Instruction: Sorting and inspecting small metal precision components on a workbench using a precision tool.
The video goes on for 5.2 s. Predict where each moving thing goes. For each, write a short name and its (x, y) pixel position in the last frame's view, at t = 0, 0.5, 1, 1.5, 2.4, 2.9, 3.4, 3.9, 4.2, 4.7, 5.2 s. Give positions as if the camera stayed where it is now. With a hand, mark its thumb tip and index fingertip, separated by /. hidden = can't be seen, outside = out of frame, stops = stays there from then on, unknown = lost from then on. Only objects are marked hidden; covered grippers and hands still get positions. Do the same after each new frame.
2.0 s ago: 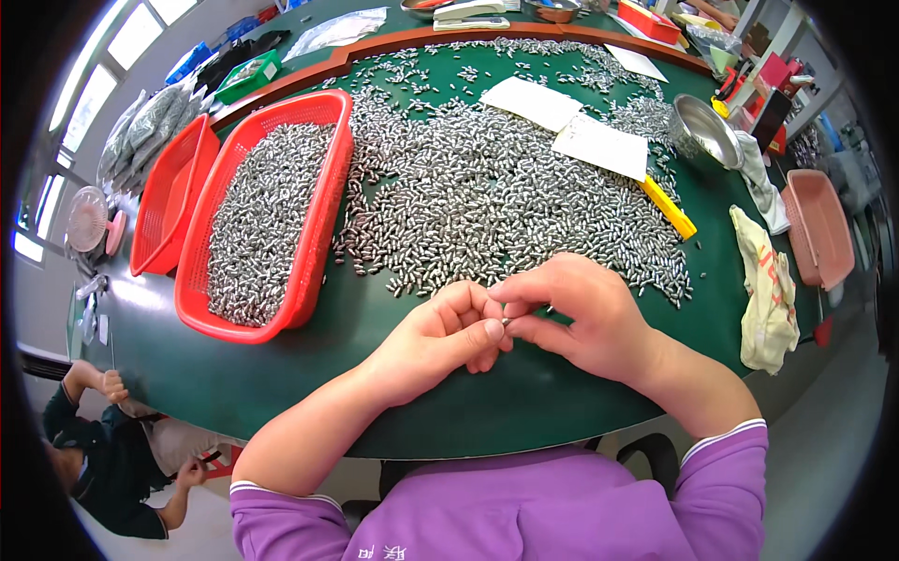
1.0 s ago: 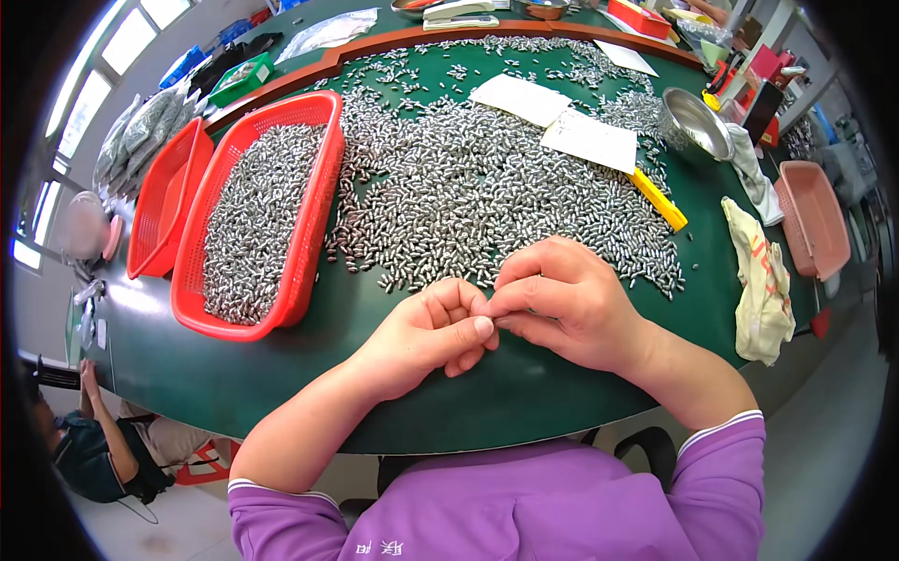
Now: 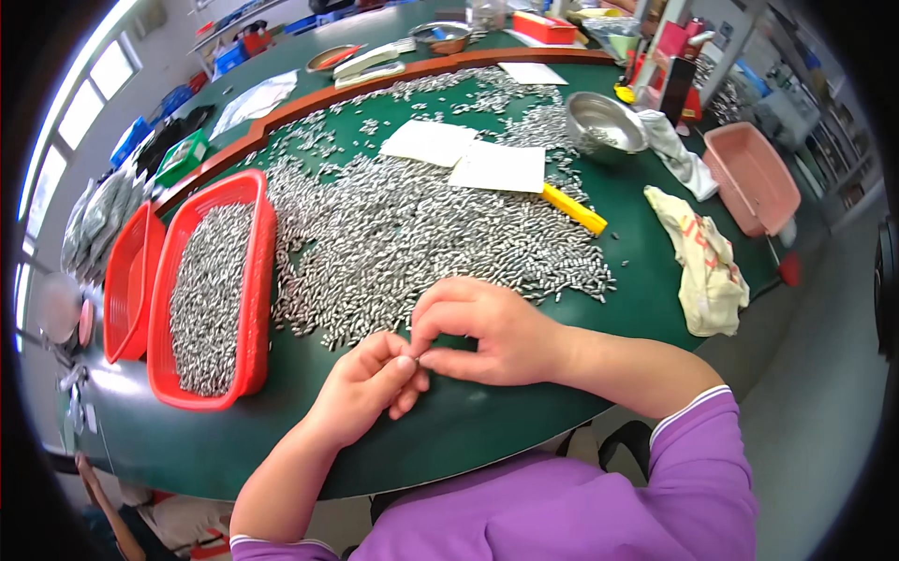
small silver metal pellet: hidden hidden hidden hidden hidden (428, 337) (425, 358) (411, 337) hidden hidden hidden
left hand: (407, 356)/(414, 359) (410, 354)/(419, 358) (393, 336)/(405, 331) (379, 327)/(393, 318) (405, 344)/(395, 328) (407, 348)/(420, 344) (421, 358)/(424, 354) (403, 341)/(419, 344) (393, 337)/(403, 333) stops
right hand: (431, 363)/(425, 351) (434, 363)/(429, 354) (634, 135)/(638, 126) (464, 285)/(458, 275) (445, 324)/(445, 314) (436, 342)/(436, 330) (436, 360)/(424, 348) (434, 350)/(416, 338) (456, 311)/(447, 302) (456, 337)/(451, 326) (444, 342)/(436, 333)

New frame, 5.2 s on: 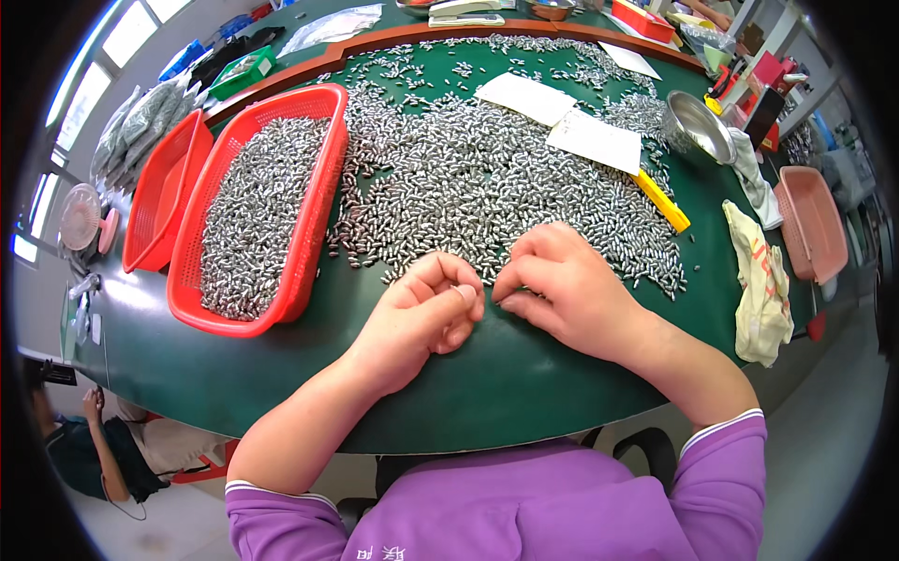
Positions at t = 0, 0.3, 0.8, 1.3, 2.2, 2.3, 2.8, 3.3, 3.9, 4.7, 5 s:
yellow utility knife: (662, 201) (662, 201) (662, 201) (662, 201) (662, 201) (662, 201) (662, 201) (662, 201) (662, 201) (659, 192) (670, 184)
small silver metal pellet: hidden hidden hidden hidden (502, 305) (503, 305) (496, 313) (490, 299) (491, 290) hidden hidden
left hand: (469, 287)/(471, 284) (492, 316)/(493, 314) (485, 303)/(489, 307) (472, 291)/(492, 295) (484, 307)/(492, 309) (487, 309)/(490, 312) (495, 318)/(494, 318) (480, 297)/(489, 310) (482, 297)/(490, 307) (428, 313)/(417, 314) (414, 380)/(402, 373)
right hand: (511, 304)/(507, 293) (506, 315)/(501, 301) (512, 307)/(503, 293) (535, 268)/(531, 256) (513, 308)/(516, 293) (510, 315)/(510, 297) (508, 315)/(509, 297) (511, 310)/(509, 294) (517, 310)/(504, 292) (648, 179)/(647, 173) (679, 181)/(678, 175)

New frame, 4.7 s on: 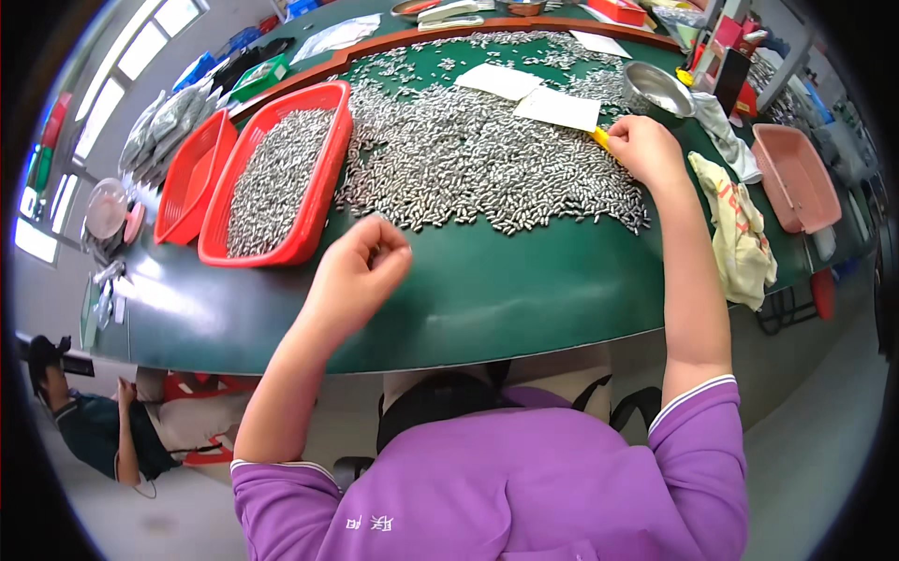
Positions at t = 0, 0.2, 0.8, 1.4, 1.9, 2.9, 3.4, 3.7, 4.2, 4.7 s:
yellow utility knife: (618, 150) (629, 142) (531, 360) (472, 360) (469, 357) (639, 163) stops
small silver metal pellet: hidden hidden (412, 324) (426, 338) (426, 338) (440, 273) (449, 232) (454, 237) (448, 239) hidden
left hand: (407, 251)/(399, 253) (399, 315)/(390, 309) (401, 331)/(394, 321) (416, 345)/(406, 342) (415, 346)/(404, 344) (456, 218)/(456, 229) (440, 227)/(447, 237) (444, 235)/(453, 242) (444, 238)/(450, 243) (429, 223)/(449, 228)
right hand: (609, 142)/(610, 138) (639, 140)/(640, 136) (528, 388)/(523, 332) (485, 400)/(460, 341) (487, 400)/(460, 340) (631, 176)/(628, 147) (461, 235)/(457, 221) (461, 240)/(457, 232) (463, 231)/(459, 218) (479, 220)/(475, 208)

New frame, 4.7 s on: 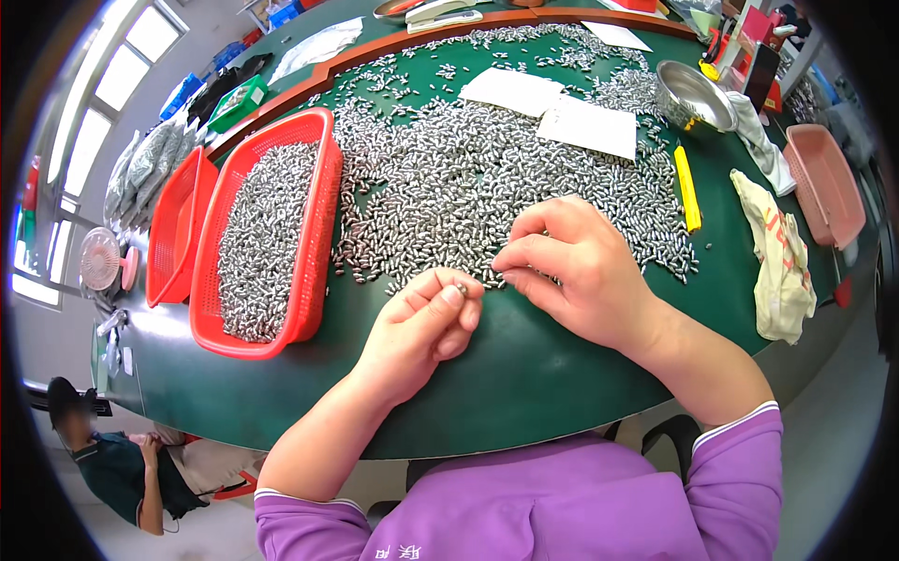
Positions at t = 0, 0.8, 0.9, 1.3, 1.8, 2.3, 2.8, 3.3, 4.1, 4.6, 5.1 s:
yellow utility knife: (687, 188) (687, 188) (687, 188) (687, 188) (687, 188) (687, 188) (687, 188) (686, 183) (576, 371) (534, 373) (530, 374)
small silver metal pellet: hidden (490, 289) (487, 298) (484, 310) (478, 300) (474, 295) hidden hidden (490, 325) stops
left hand: (457, 289)/(481, 292) (461, 295)/(481, 295) (464, 299)/(484, 296) (479, 309)/(486, 307) (469, 298)/(485, 305) (464, 295)/(483, 299) (467, 304)/(469, 301) (485, 329)/(475, 318) (477, 335)/(473, 322) (475, 336)/(467, 328) unknown
right hand: (517, 279)/(513, 267) (504, 296)/(505, 282) (498, 303)/(499, 289) (495, 312)/(487, 298) (503, 302)/(498, 289) (505, 293)/(498, 279) (531, 237)/(523, 210) (682, 173)/(691, 158) (577, 387)/(579, 356) (540, 383)/(528, 337) (536, 384)/(521, 341)

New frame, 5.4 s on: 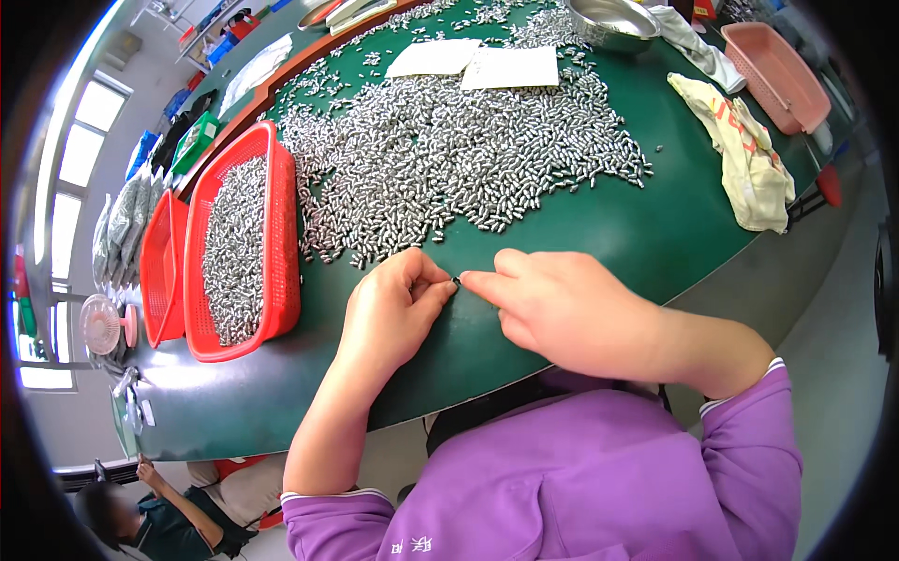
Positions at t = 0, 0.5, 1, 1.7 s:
yellow utility knife: (499, 306) (599, 127) stops
small silver metal pellet: (457, 282) hidden hidden (431, 245)
left hand: (443, 288)/(431, 289) (391, 240)/(397, 238) (386, 234)/(396, 235) (417, 249)/(429, 255)
right hand: (512, 315)/(484, 287) (586, 131)/(577, 99) (453, 244)/(452, 237) (444, 245)/(441, 234)

